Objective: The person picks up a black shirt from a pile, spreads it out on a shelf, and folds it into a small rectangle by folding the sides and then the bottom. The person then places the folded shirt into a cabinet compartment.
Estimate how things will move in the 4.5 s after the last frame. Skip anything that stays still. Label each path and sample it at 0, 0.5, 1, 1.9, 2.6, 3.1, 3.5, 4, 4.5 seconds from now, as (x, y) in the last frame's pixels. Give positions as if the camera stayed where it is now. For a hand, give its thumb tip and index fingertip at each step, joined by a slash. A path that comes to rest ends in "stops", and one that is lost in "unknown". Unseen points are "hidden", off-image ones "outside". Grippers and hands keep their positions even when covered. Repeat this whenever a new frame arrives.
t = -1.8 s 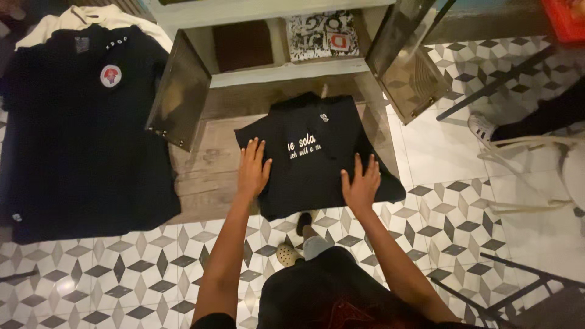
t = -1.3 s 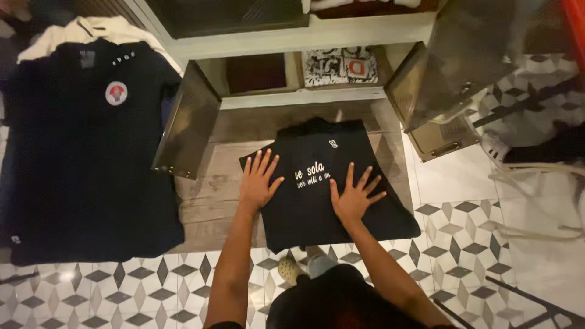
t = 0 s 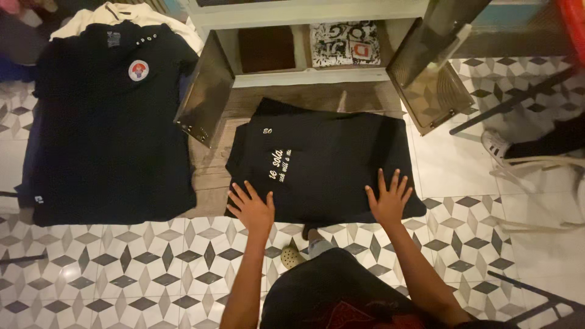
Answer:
black shirt with white lettering: (322, 164) (322, 159) (316, 156) (314, 152) (317, 148) (313, 152) (310, 161) stops
left hand: (269, 191)/(243, 181) (271, 187)/(257, 166) (264, 183)/(245, 164) (249, 194)/(230, 178) (235, 200)/(221, 203) (227, 212)/(222, 217) (219, 225)/(217, 222) (220, 227)/(222, 216) (219, 229)/(216, 221)
right hand: (366, 188)/(380, 170) (367, 181)/(384, 163) (357, 164)/(370, 143) (395, 189)/(411, 172) (413, 197)/(414, 201) (409, 201)/(414, 201) (414, 210)/(422, 204) (420, 218)/(416, 202) (420, 216)/(421, 209)

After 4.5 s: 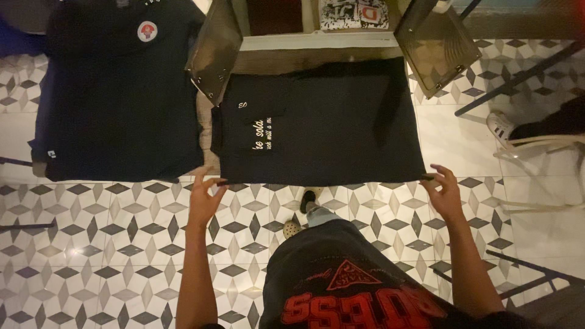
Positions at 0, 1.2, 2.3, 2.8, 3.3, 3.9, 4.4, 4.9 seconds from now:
black shirt with white lettering: (319, 126) (315, 116) (318, 119) (319, 118) (321, 134) (319, 133) (319, 138) (319, 138)
smoky translucent cabinet door: (214, 50) (214, 50) (214, 50) (214, 50) (214, 50) (214, 50) (214, 50) (241, 53)
left hand: (226, 187)/(222, 179) (232, 125)/(226, 122) (237, 144)/(227, 129) (230, 153)/(215, 151) (226, 169)/(210, 166) (260, 155)/(249, 138) (222, 123)/(184, 115) (259, 98)/(242, 93)
right hand: (422, 181)/(423, 174) (408, 119)/(412, 120) (383, 136)/(398, 118) (407, 145)/(421, 148) (414, 168)/(426, 170) (362, 160)/(372, 141) (376, 162)/(391, 143) (376, 161)/(390, 143)

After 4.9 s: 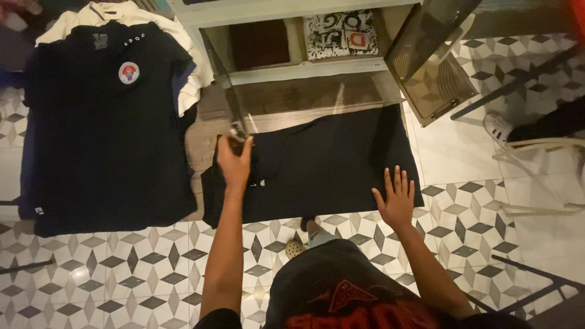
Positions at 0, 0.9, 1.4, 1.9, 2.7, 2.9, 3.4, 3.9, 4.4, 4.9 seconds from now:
black shirt with white lettering: (315, 168) (315, 168) (315, 168) (312, 166) (314, 169) (314, 170) (311, 184) (308, 183) (305, 180) (309, 178)
smoky translucent cabinet door: (226, 90) (260, 51) stops
left hand: (246, 137)/(229, 134) (256, 161)/(243, 142) (258, 162)/(244, 143) (248, 143)/(247, 127) (233, 144)/(231, 136) (232, 149)/(230, 141) (231, 179)/(227, 168) (228, 183)/(233, 168) (234, 189)/(232, 170) (269, 167)/(259, 151)
right hand: (374, 189)/(387, 169) (356, 170)/(361, 149) (389, 161)/(400, 143) (379, 128)/(384, 105) (383, 122)/(385, 114) (391, 126)/(393, 118) (398, 160)/(397, 146) (399, 166)/(387, 151) (394, 177)/(390, 156) (330, 168)/(333, 147)

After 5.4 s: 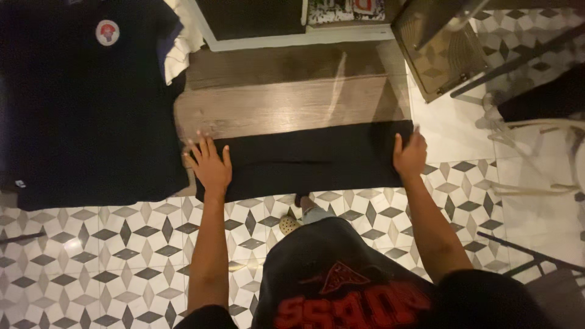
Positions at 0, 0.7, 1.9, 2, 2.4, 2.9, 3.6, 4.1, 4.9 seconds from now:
black shirt with white lettering: (306, 161) (305, 155) (305, 137) (305, 138) (305, 138) (305, 138) (305, 138) (305, 138) (302, 143)
left hand: (226, 147)/(207, 136) (219, 136)/(207, 122) (243, 123)/(220, 108) (260, 125)/(242, 107) (241, 131)/(217, 115) (231, 139)/(207, 125) (233, 149)/(213, 131) (235, 129)/(220, 114) (227, 141)/(211, 126)
right hand: (397, 135)/(418, 125) (397, 131)/(415, 126) (367, 114)/(384, 96) (346, 125)/(351, 103) (378, 119)/(398, 101) (379, 135)/(397, 115) (385, 144)/(395, 127) (367, 120)/(375, 100) (401, 122)/(413, 112)

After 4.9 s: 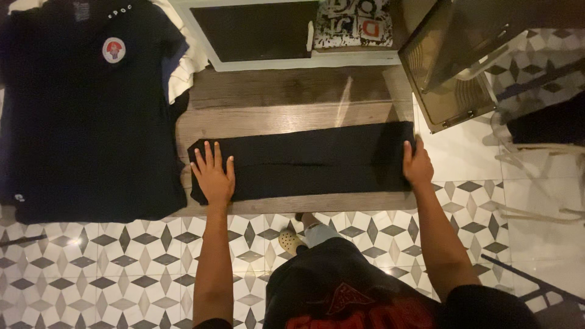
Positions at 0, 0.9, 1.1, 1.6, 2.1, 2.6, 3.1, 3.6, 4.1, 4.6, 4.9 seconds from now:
black shirt with white lettering: (304, 163) (297, 154) (297, 153) (297, 149) (307, 162) (315, 161) (340, 169) (287, 172) (281, 168) (285, 169) (288, 166)
left hand: (230, 158)/(215, 142) (225, 167)/(204, 158) (224, 157)/(205, 145) (224, 148)/(207, 132) (232, 155)/(217, 138) (305, 157)/(299, 139) (331, 165)/(324, 146) (256, 146)/(271, 138) (214, 152)/(230, 139) (241, 160)/(237, 157) (243, 159)/(235, 157)
right hand: (405, 144)/(418, 134) (350, 128)/(359, 110) (377, 116)/(395, 105) (387, 124)/(402, 124) (404, 147)/(406, 150) (416, 147)/(418, 145) (426, 141)/(441, 125) (267, 154)/(274, 128) (249, 172)/(254, 152) (324, 163)/(341, 147) (330, 156)/(345, 143)

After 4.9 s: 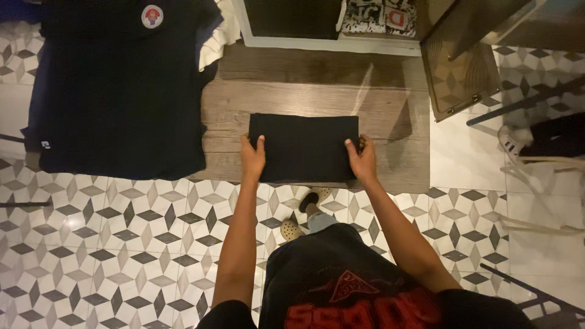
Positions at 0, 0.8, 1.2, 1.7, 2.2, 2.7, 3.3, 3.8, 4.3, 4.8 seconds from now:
left hand: (262, 137)/(253, 136) (264, 130)/(257, 132) (255, 125)/(252, 129) (258, 128)/(254, 132) (269, 167)/(261, 164) (258, 164)/(256, 163) (295, 155)/(282, 135) (309, 154)/(292, 124) (292, 142)/(279, 121) (294, 148)/(277, 127)
right hand: (346, 142)/(361, 132) (350, 120)/(356, 125) (355, 117)/(362, 122) (357, 117)/(363, 120) (353, 163)/(357, 164) (355, 164)/(363, 162) (328, 159)/(334, 140) (334, 143)/(351, 123) (324, 139)/(336, 118) (336, 152)/(346, 131)

